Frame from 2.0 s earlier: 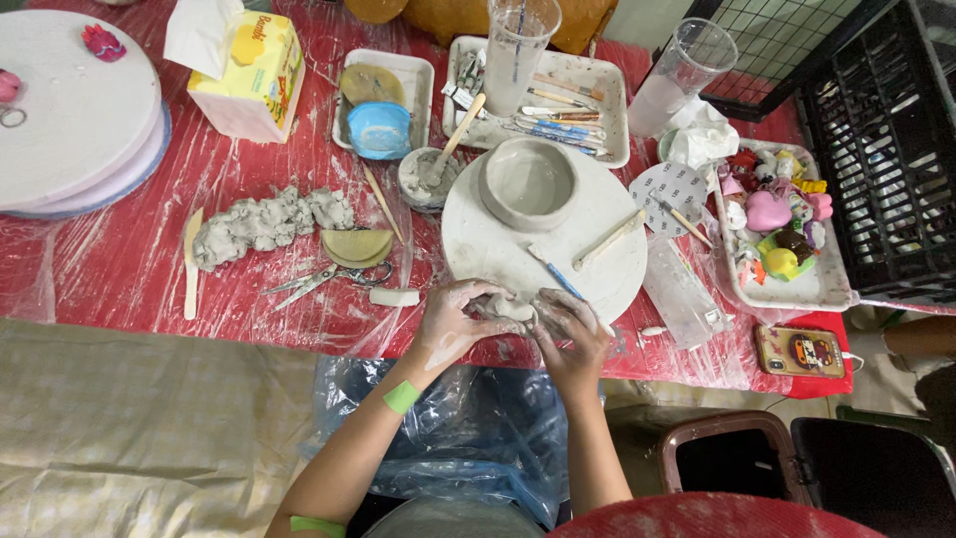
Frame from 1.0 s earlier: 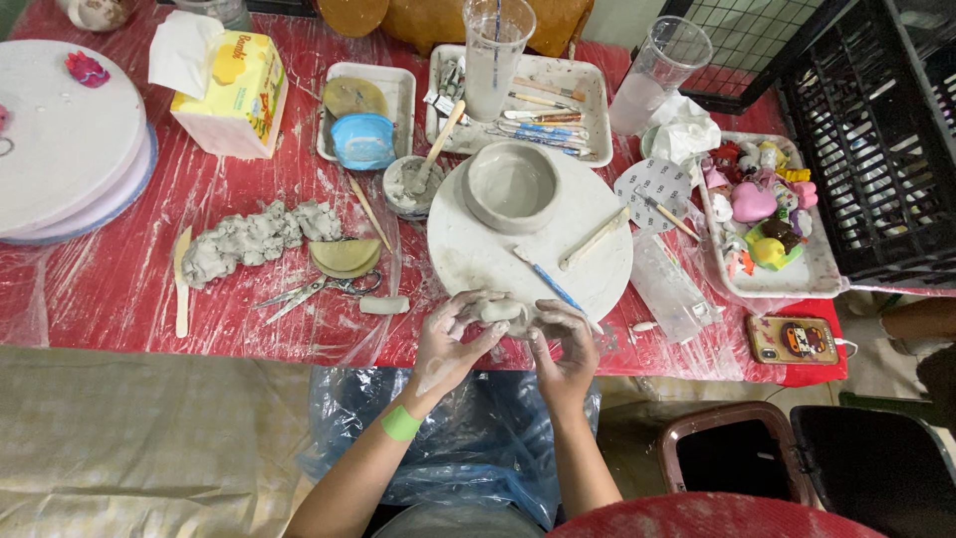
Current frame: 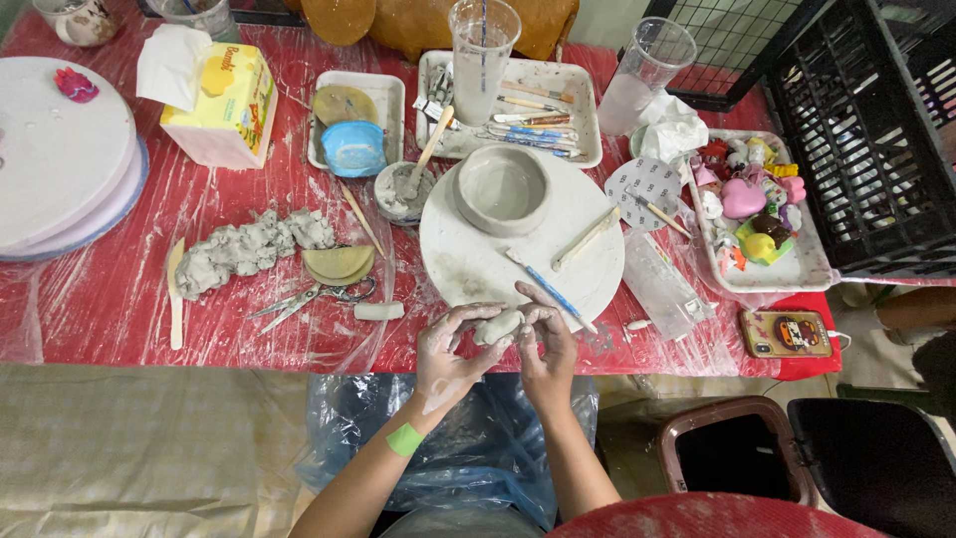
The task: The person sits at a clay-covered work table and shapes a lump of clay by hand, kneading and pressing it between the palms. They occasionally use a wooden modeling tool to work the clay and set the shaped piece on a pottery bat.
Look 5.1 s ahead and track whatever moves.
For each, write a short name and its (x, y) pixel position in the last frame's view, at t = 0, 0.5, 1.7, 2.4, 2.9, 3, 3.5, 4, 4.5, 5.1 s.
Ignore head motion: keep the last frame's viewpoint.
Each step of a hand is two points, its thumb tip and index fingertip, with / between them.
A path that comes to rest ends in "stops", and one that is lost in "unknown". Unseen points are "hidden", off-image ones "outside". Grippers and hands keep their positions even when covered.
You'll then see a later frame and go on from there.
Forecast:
small gray shaped clay piece: (499, 326) (431, 314) (303, 317) (412, 341) (417, 349) (418, 348) (423, 349) (420, 347) (370, 324) (305, 319)
left hand: (505, 343)/(497, 309) (441, 331)/(427, 304) (317, 330)/(303, 307) (419, 362)/(410, 330) (427, 368)/(417, 335) (427, 367)/(417, 334) (432, 371)/(422, 337) (427, 365)/(421, 335) (378, 333)/(384, 314) (308, 334)/(307, 310)
right hand: (523, 323)/(523, 321) (507, 315)/(509, 308) (373, 299)/(365, 282) (459, 343)/(459, 323) (459, 342)/(461, 334) (462, 347)/(461, 331) (461, 338)/(462, 329) (462, 335)/(457, 324) (457, 281)/(456, 255) (413, 160)/(386, 126)

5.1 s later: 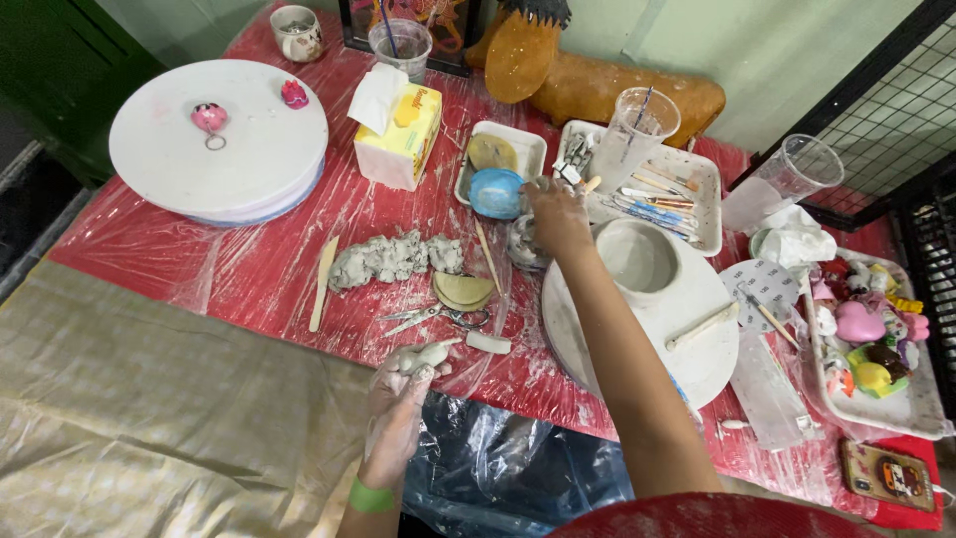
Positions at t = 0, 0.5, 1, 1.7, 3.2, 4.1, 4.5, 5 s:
small gray shaped clay piece: (426, 356) (465, 349) (485, 366) (494, 375) (512, 394) (522, 400) (527, 402) (530, 406)
left hand: (426, 371)/(428, 347) (464, 367)/(476, 349) (493, 381)/(487, 356) (498, 391)/(495, 364) (516, 409)/(511, 372) (521, 397)/(516, 391) (519, 418)/(520, 408) (527, 429)/(526, 424)
right hand: (541, 224)/(525, 189) (527, 290)/(525, 261) (528, 368)/(527, 344) (537, 377)/(537, 353) (548, 390)/(543, 375) (537, 407)/(553, 370) (541, 414)/(562, 383) (553, 417)/(565, 387)

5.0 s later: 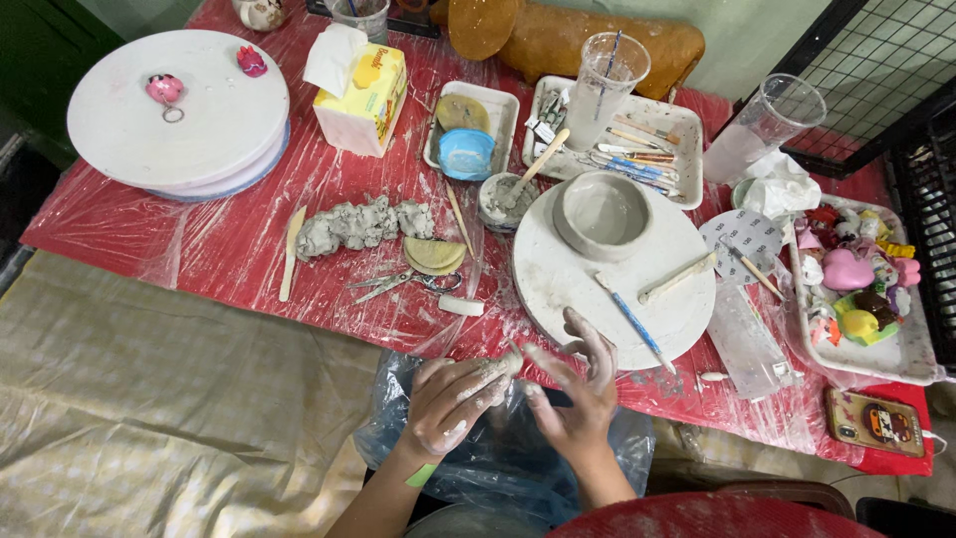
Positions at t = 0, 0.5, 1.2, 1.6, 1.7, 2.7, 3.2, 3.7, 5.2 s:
small gray shaped clay piece: (502, 371) (502, 376) (484, 362) (487, 364) (490, 362) (496, 366) stops
left hand: (500, 394)/(497, 389) (492, 399)/(499, 384) (493, 375)/(478, 344) (501, 377)/(484, 348) (500, 376)/(483, 344) (505, 381)/(491, 351) (508, 382)/(494, 352) stops
right hand: (526, 381)/(536, 350) (518, 395)/(524, 352) (513, 410)/(511, 373) (522, 397)/(526, 356) (528, 393)/(523, 367) (532, 374)/(542, 353) (537, 378)/(551, 364) (531, 376)/(537, 354) (534, 369)/(545, 356)

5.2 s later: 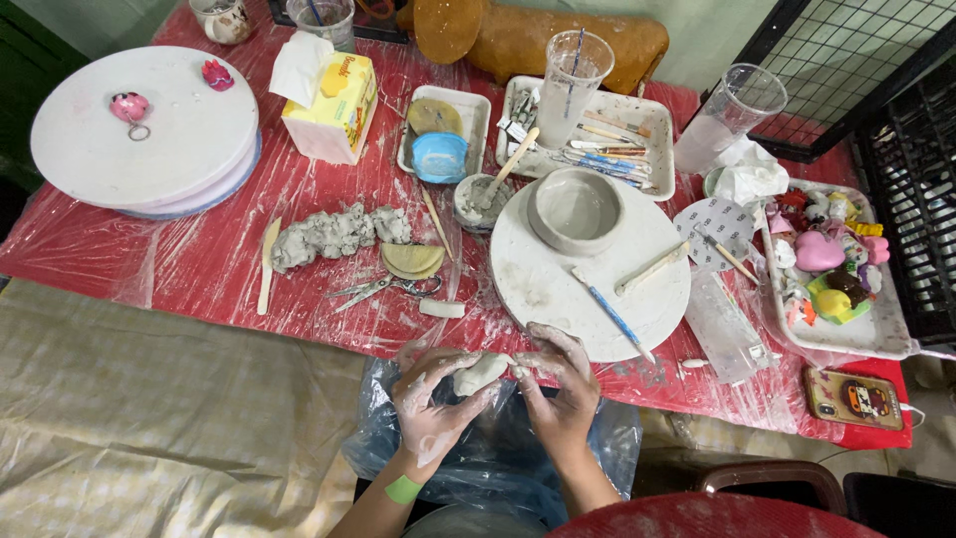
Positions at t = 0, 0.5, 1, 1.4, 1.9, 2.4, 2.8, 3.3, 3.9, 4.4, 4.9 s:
small gray shaped clay piece: (480, 374) (481, 371) (482, 371) (481, 365) (532, 351) (539, 357) (535, 361) (532, 362) (537, 379) (339, 343) (320, 334)
left hand: (495, 385)/(474, 358) (492, 382)/(473, 356) (491, 380)/(474, 353) (490, 376)/(473, 351) (532, 374)/(527, 337) (539, 380)/(534, 343) (536, 376)/(532, 345) (529, 368)/(530, 348) (528, 382)/(537, 379) (358, 350)/(331, 334) (336, 343)/(307, 328)
right hand: (515, 368)/(524, 355) (516, 369)/(517, 358) (537, 375)/(511, 359) (526, 371)/(520, 350) (570, 380)/(580, 356) (565, 391)/(588, 361) (566, 385)/(572, 353) (580, 370)/(580, 340) (564, 357)/(551, 359) (356, 268)/(351, 221) (333, 252)/(332, 210)

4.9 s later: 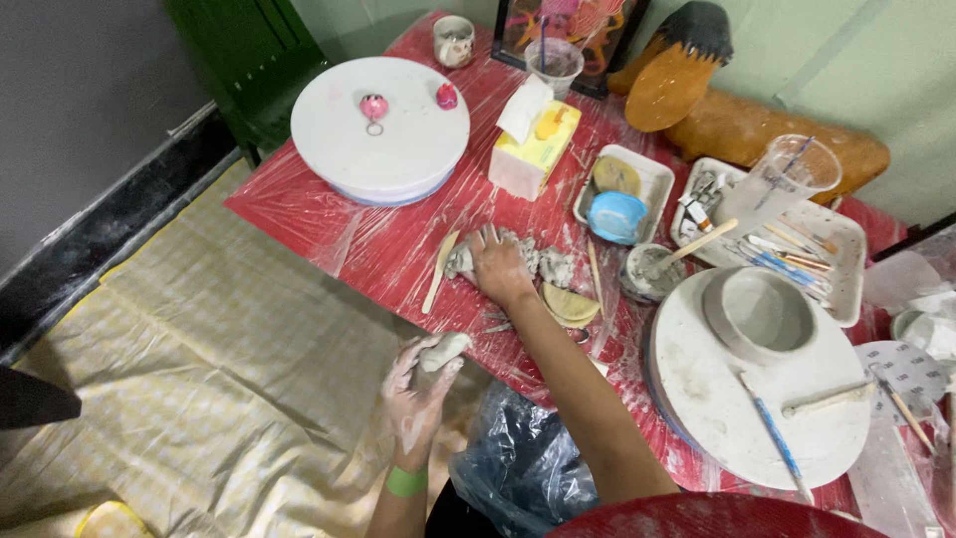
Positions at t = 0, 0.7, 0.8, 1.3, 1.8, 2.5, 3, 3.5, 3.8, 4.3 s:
small gray shaped clay piece: (444, 351) (533, 369) (560, 378) (592, 403) (600, 407) (591, 404) (598, 408) (594, 409) (587, 402) (412, 343)
left hand: (455, 364)/(435, 342) (540, 386)/(536, 368) (564, 396)/(568, 382) (594, 411)/(598, 402) (593, 416)/(601, 411) (596, 417)/(600, 410) (599, 423)/(593, 413) (593, 427)/(582, 403) (588, 416)/(578, 396) (417, 356)/(413, 342)
right hand: (462, 271)/(474, 232) (600, 373)/(596, 360) (622, 407)/(630, 396) (641, 441)/(652, 412) (640, 448)/(679, 439) (629, 441)/(683, 423) (619, 438)/(661, 390) (624, 437)/(654, 385) (647, 430)/(663, 387) (448, 263)/(471, 222)

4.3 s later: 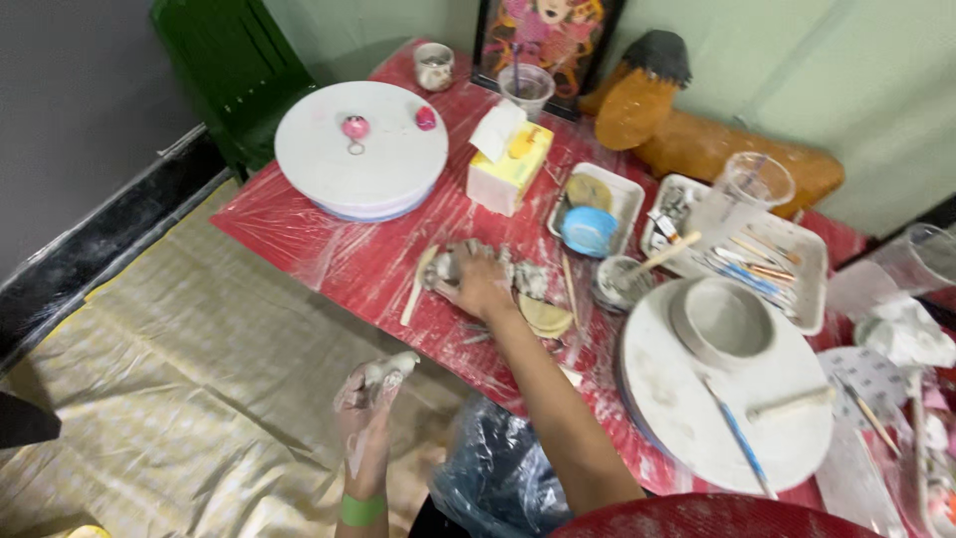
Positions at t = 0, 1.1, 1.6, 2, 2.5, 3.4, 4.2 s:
small gray shaped clay piece: (393, 366) (453, 363) (494, 371) (439, 368) (439, 371) (494, 385) (554, 415)
left hand: (398, 380)/(395, 365) (457, 376)/(457, 361) (489, 377)/(505, 368) (438, 375)/(452, 364) (437, 381)/(450, 367) (495, 391)/(507, 381) (546, 420)/(567, 413)
right hand: (431, 285)/(454, 245) (573, 241)/(576, 235) (545, 286)/(554, 266) (486, 269)/(491, 239) (494, 266)/(489, 233) (626, 266)/(637, 227) (582, 428)/(582, 412)

